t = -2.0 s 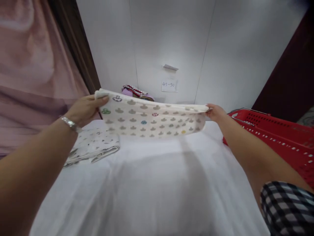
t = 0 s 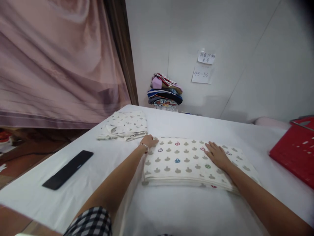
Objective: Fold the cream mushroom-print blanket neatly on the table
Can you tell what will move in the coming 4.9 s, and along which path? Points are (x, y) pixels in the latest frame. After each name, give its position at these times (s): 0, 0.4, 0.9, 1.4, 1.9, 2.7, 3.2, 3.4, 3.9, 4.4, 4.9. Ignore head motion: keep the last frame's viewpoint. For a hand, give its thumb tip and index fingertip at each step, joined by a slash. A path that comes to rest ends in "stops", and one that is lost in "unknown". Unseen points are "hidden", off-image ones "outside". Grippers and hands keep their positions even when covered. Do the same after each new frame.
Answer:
left hand: (157, 141)/(153, 141) (156, 137)/(154, 137) (173, 149)/(172, 140) (172, 147)/(171, 139) (196, 187)/(199, 173) (204, 178)/(204, 172) (204, 175)/(204, 173) (205, 177)/(203, 175) (203, 178)/(205, 175) (203, 177)/(203, 175) (201, 176)/(204, 175)
right hand: (207, 152)/(205, 146) (192, 154)/(190, 145) (176, 151)/(175, 142) (195, 161)/(193, 152) (262, 180)/(253, 174) (263, 192)/(252, 180) (265, 186)/(253, 177) (263, 182)/(254, 174) (262, 184)/(253, 177) (261, 188)/(252, 183) (263, 187)/(253, 183)

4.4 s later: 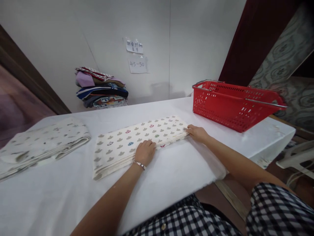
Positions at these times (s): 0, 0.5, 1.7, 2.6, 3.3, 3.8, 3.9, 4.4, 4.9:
left hand: (154, 147)/(155, 145) (153, 147)/(156, 146) (150, 150)/(155, 146) (145, 159)/(150, 153) (96, 182)/(95, 184) (98, 180)/(96, 183) (98, 179)/(95, 184) (95, 186)/(91, 179) (95, 183)/(91, 176)
right hand: (189, 133)/(186, 133) (190, 132)/(186, 133) (194, 133)/(188, 131) (193, 137)/(187, 132) (105, 180)/(105, 175) (100, 172)/(106, 173) (99, 174)/(106, 175) (98, 176)/(103, 178) (100, 182)/(100, 181)

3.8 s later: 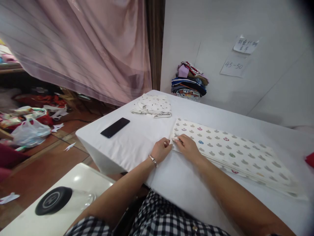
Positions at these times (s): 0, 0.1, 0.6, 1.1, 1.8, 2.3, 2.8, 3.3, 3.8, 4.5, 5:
left hand: (172, 146)/(170, 146) (173, 146)/(169, 147) (169, 148)/(168, 141) (171, 146)/(169, 139) (169, 145)/(170, 138) (171, 144)/(173, 140) (175, 148)/(178, 147) (179, 150)/(181, 149) (179, 150)/(180, 149) (186, 148)/(184, 150) (184, 150)/(183, 150)
right hand: (176, 141)/(176, 145) (174, 143)/(176, 146) (173, 143)/(173, 147) (172, 148)/(171, 147) (179, 155)/(175, 148) (180, 156)/(176, 146) (216, 155)/(210, 155) (209, 159)/(205, 158) (210, 159)/(205, 157) (203, 153)/(199, 156) (202, 155)/(198, 156)

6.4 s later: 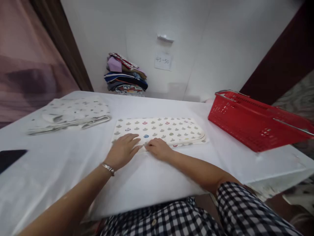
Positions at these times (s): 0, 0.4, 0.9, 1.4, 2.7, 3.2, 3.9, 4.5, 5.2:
left hand: (139, 148)/(138, 141) (144, 153)/(142, 140) (143, 153)/(142, 140) (140, 129)/(137, 123) (140, 125)/(135, 118) (142, 124)/(135, 118) (129, 143)/(135, 144) (133, 146)/(136, 135) (124, 157)/(126, 145)
right hand: (148, 150)/(145, 149) (176, 142)/(172, 138) (192, 139)/(192, 133) (177, 125)/(178, 119) (155, 126)/(156, 120) (186, 126)/(186, 121) (204, 133)/(205, 138) (202, 135)/(204, 136) (190, 140)/(187, 134)

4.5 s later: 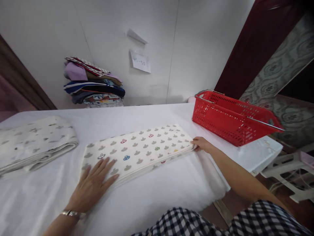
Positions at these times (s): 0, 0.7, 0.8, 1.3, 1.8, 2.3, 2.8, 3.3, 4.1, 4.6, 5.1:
left hand: (113, 176)/(115, 161) (100, 196)/(103, 178) (100, 196)/(103, 179) (137, 174)/(138, 171) (137, 169)/(138, 171) (139, 173)/(138, 173) (137, 171)/(137, 171) (138, 172)/(140, 173) (141, 173)/(142, 173) (140, 171)/(141, 170) (136, 173)/(141, 172)
right hand: (190, 141)/(191, 142) (179, 149)/(175, 143) (180, 149)/(176, 144) (161, 163)/(158, 163) (161, 158)/(162, 164) (160, 160)/(159, 163) (160, 161)/(158, 162) (160, 160)/(159, 162) (160, 164)/(155, 163) (156, 165)/(154, 162) (157, 164)/(154, 164)

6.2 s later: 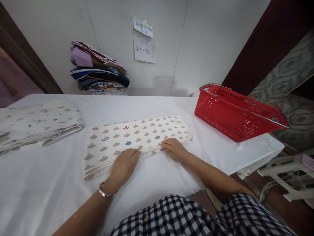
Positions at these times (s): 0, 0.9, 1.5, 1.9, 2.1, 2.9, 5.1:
right hand: (165, 149)/(160, 146) (185, 139)/(184, 141) (190, 133)/(190, 134) (191, 134)/(191, 130) (189, 133)/(188, 128) (162, 128)/(162, 121) (178, 119)/(180, 119)

